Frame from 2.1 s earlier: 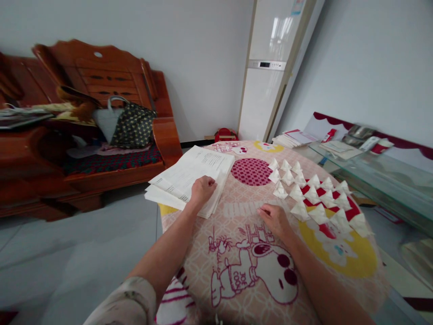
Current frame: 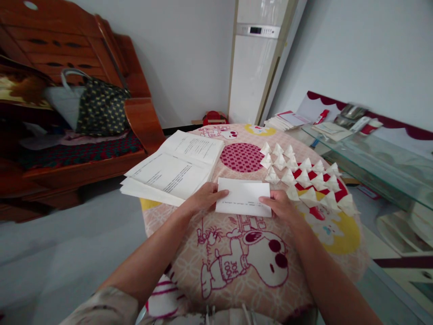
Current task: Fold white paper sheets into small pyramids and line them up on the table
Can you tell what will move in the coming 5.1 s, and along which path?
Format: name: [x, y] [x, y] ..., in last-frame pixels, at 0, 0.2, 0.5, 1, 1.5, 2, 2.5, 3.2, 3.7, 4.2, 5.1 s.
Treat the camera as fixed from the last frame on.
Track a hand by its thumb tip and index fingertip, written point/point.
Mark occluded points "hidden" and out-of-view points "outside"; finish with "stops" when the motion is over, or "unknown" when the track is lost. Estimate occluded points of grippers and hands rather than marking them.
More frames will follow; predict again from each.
left hand: [230, 194]/[226, 201] [225, 192]/[220, 199] [222, 194]/[221, 183] [221, 197]/[225, 196] [217, 196]/[223, 190] [218, 196]/[222, 188] [218, 195]/[222, 187] [218, 195]/[222, 187] [221, 194]/[232, 189] [232, 202]/[241, 198] [229, 206]/[240, 200]
right hand: [260, 199]/[261, 204] [259, 194]/[263, 202] [263, 198]/[263, 183] [264, 198]/[260, 193] [261, 193]/[259, 191] [262, 193]/[259, 191] [263, 193]/[260, 191] [263, 193]/[259, 191] [263, 193]/[259, 192] [264, 194]/[262, 191] [241, 206]/[239, 207]

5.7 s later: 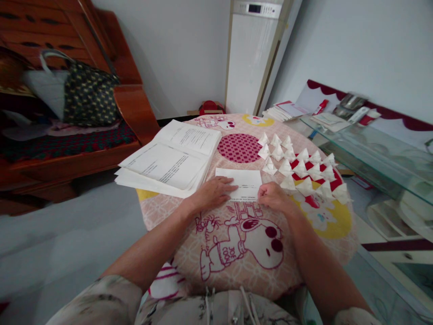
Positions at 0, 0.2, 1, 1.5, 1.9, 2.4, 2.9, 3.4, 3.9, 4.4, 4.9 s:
left hand: [228, 197]/[237, 188] [228, 196]/[237, 187] [229, 202]/[229, 204] [207, 201]/[213, 201] [227, 198]/[232, 191] [232, 192]/[232, 193] [238, 195]/[238, 197] [232, 191]/[232, 193] [232, 192]/[234, 193] [235, 195]/[235, 198] [215, 179]/[218, 178]
right hand: [263, 201]/[261, 202] [264, 192]/[262, 193] [246, 201]/[240, 196] [245, 201]/[241, 195] [245, 201]/[240, 196] [261, 192]/[255, 186] [247, 195]/[241, 197] [269, 191]/[263, 192] [255, 196]/[248, 188] [249, 195]/[247, 202] [276, 189]/[266, 186]

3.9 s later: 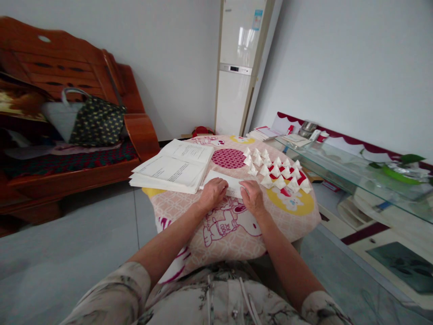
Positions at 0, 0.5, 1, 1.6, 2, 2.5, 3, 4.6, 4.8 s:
white printed paper sheet: [227, 183] [228, 182] [237, 182] [239, 183] [240, 179] [240, 178] [239, 175] [239, 178] [236, 184]
left hand: [224, 188]/[226, 190] [227, 191]/[227, 193] [211, 178]/[213, 177] [227, 188]/[227, 191] [222, 182]/[224, 184] [219, 180]/[221, 181] [219, 181]/[220, 181] [218, 181]/[220, 180] [223, 184]/[224, 177]
right hand: [242, 188]/[236, 184] [238, 190]/[237, 197] [257, 183]/[250, 182] [251, 183]/[255, 171] [251, 183]/[258, 171] [253, 181]/[251, 184] [252, 182]/[250, 178] [251, 183]/[247, 189] [253, 186]/[248, 180]

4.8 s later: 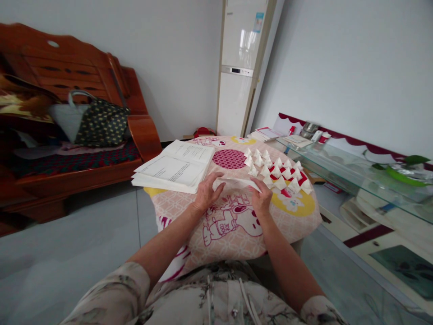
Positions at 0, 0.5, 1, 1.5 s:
left hand: [223, 184]/[224, 178] [224, 185]/[223, 188] stops
right hand: [253, 186]/[248, 180] [243, 187]/[247, 173] [243, 186]/[251, 170] [244, 187]/[253, 169]

